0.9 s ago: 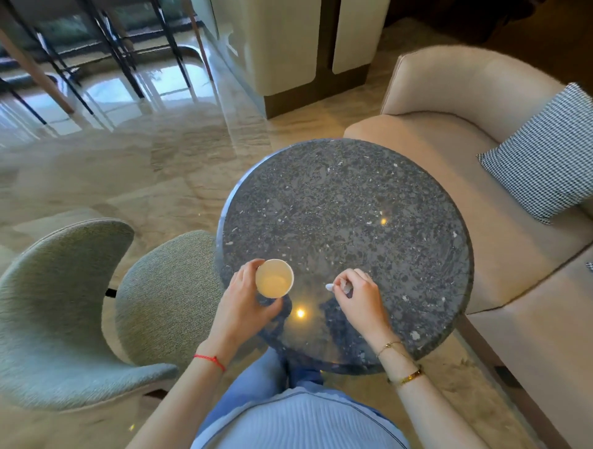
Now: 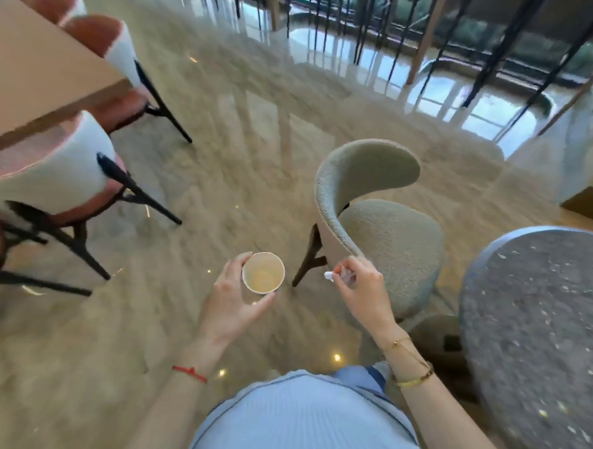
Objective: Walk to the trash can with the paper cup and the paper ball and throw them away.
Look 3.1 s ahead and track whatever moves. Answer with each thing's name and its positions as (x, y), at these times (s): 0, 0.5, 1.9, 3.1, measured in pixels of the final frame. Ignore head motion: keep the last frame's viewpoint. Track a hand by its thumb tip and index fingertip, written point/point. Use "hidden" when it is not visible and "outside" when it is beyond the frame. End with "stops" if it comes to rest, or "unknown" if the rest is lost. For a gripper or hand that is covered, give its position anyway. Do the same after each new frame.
paper cup: (263, 273) (59, 341) outside outside
crumpled white paper ball: (340, 276) (154, 277) outside outside
left hand: (278, 293)/(253, 255) (85, 351)/(34, 335) outside outside
right hand: (333, 276)/(339, 276) (146, 280)/(153, 279) outside outside

